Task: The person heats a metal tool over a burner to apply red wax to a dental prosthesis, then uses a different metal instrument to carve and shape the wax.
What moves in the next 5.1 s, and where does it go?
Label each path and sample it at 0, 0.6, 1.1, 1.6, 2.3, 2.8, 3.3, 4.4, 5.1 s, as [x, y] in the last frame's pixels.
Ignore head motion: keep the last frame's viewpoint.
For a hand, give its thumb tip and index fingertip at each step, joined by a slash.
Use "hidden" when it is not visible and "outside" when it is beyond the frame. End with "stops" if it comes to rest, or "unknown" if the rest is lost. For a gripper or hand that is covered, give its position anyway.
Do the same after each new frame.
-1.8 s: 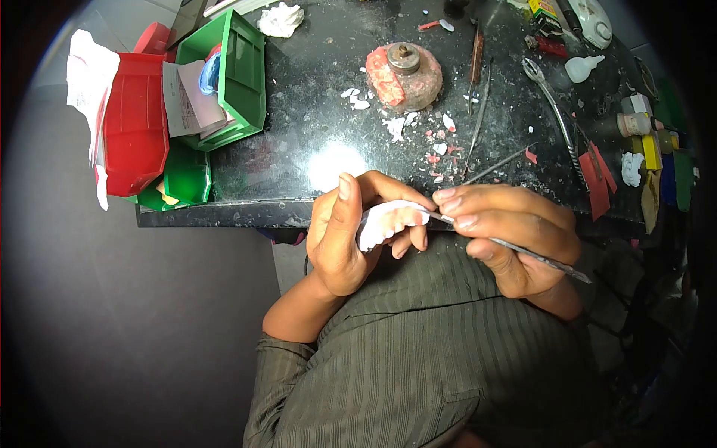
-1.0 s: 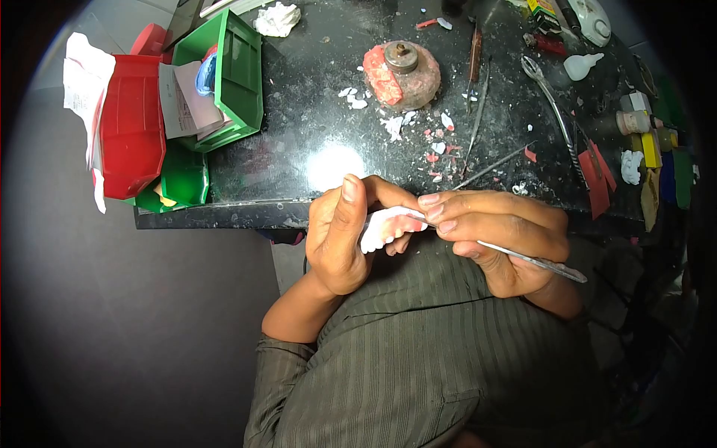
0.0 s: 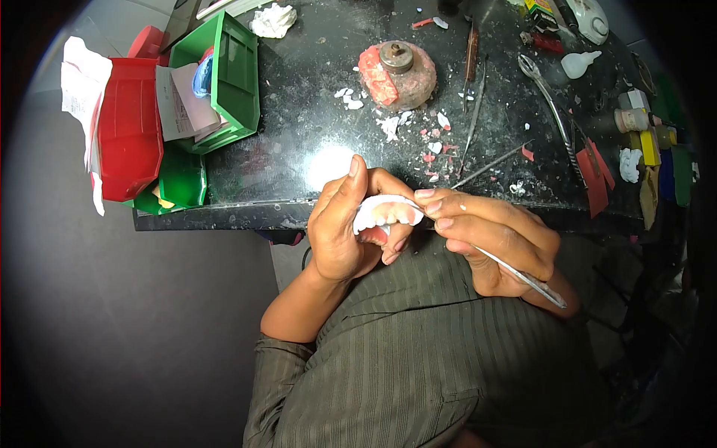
white dental cast with pink wax denture: [385, 215] [395, 202] [406, 193] [407, 192] [410, 195] [409, 196] [409, 196] [411, 232] [413, 228]
metal wax carving tool: [493, 258] [493, 233] [492, 268] [482, 282] [492, 270] [493, 270] [502, 254] [489, 255] [482, 256]
left hand: [338, 157]/[412, 207] [354, 166]/[416, 155] [428, 222]/[377, 185] [427, 220]/[384, 209] [420, 218]/[375, 201] [421, 223]/[377, 201] [433, 229]/[383, 203] [388, 237]/[404, 175] [390, 224]/[403, 171]
right hand: [456, 245]/[450, 224] [458, 220]/[455, 196] [455, 250]/[458, 220] [432, 256]/[433, 233] [444, 245]/[445, 225] [447, 240]/[445, 222] [466, 236]/[466, 208] [450, 250]/[445, 222] [451, 228]/[439, 213]

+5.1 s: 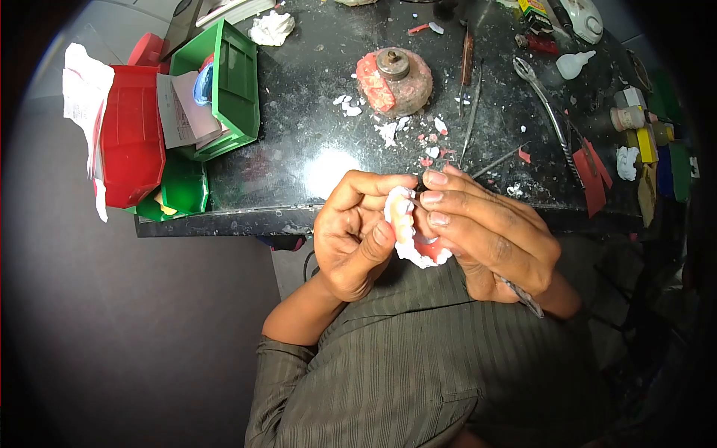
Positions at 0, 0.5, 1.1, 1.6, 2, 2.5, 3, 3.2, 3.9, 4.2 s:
white dental cast with pink wax denture: [411, 232] [417, 197] [418, 220] [422, 252] [423, 253] [428, 259] [435, 236] [431, 217] [424, 223] [425, 224]
metal wax carving tool: [479, 258] [522, 234] [501, 257] [486, 265] [486, 266] [489, 273] [517, 240] [534, 219] [497, 250] [497, 248]
left hand: [389, 228]/[401, 177] [418, 231]/[381, 191] [422, 242]/[390, 199] [394, 257]/[400, 200] [394, 261]/[397, 203] [397, 253]/[407, 200] [410, 246]/[413, 194] [410, 227]/[405, 185] [409, 227]/[409, 181] [407, 227]/[409, 180]
right hand: [448, 231]/[437, 216] [518, 253]/[502, 201] [458, 266]/[455, 226] [462, 280]/[442, 242] [457, 278]/[441, 240] [457, 286]/[442, 242] [490, 250]/[482, 194] [519, 217]/[507, 169] [457, 249]/[450, 217] [453, 242]/[448, 213]

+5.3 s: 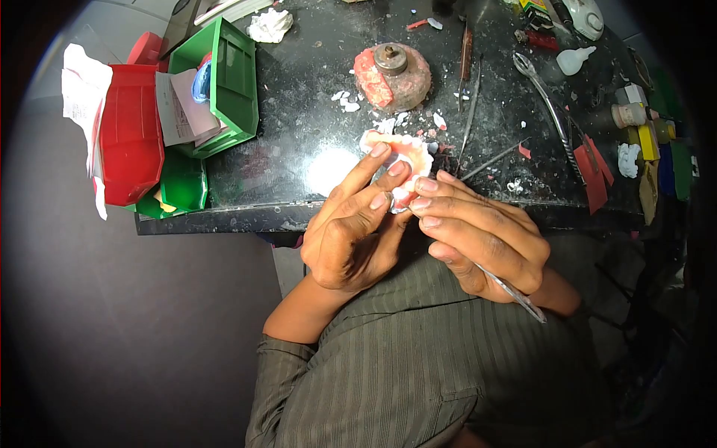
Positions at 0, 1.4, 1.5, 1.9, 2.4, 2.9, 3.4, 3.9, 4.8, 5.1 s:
white dental cast with pink wax denture: [403, 166] [406, 184] [406, 185] [405, 191] [406, 190] [407, 191] [405, 192] [403, 201] [405, 193] [403, 190]
metal wax carving tool: [476, 264] [520, 227] [508, 234] [497, 250] [499, 250] [510, 239] [507, 235] [494, 262] [496, 255] [494, 255]
left hand: [417, 205]/[382, 201] [413, 205]/[381, 179] [413, 204]/[383, 178] [413, 208]/[389, 176] [415, 211]/[386, 181] [411, 210]/[386, 181] [414, 214]/[382, 186] [414, 224]/[382, 196] [417, 215]/[390, 191] [419, 213]/[395, 191]
right hand: [430, 244]/[430, 220] [493, 230]/[493, 189] [481, 221]/[480, 199] [452, 227]/[449, 210] [445, 223]/[446, 205] [450, 228]/[448, 203] [475, 236]/[471, 198] [455, 244]/[450, 228] [457, 234]/[451, 214] [456, 227]/[451, 211]

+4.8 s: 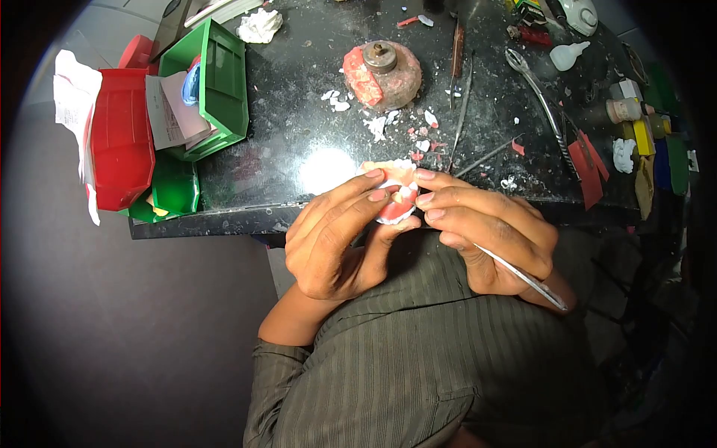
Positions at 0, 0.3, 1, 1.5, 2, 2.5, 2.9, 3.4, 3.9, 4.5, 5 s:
white dental cast with pink wax denture: [395, 193] [394, 190] [398, 194] [394, 188] [373, 184] [352, 197] [368, 239] [365, 249] [383, 207] stops
metal wax carving tool: [490, 254] [488, 254] [497, 246] [536, 232] [497, 222] [479, 203] [496, 242] [467, 293] [482, 246] [479, 259] [476, 263]
left hand: [409, 214]/[380, 191] [411, 212]/[385, 191] [399, 217]/[376, 185] [399, 215]/[367, 188] [400, 209]/[365, 199] [399, 222]/[332, 183] [376, 290]/[356, 187] [362, 303]/[364, 208] [421, 233]/[367, 160] [416, 230]/[363, 164] [412, 224]/[357, 163]
right hand: [449, 234]/[443, 213] [448, 226]/[442, 210] [451, 225]/[447, 206] [535, 252]/[509, 199] [465, 215]/[456, 192] [467, 203]/[441, 194] [479, 234]/[470, 223] [428, 285]/[421, 269] [446, 241]/[438, 222] [451, 245]/[435, 231] [441, 252]/[429, 231]

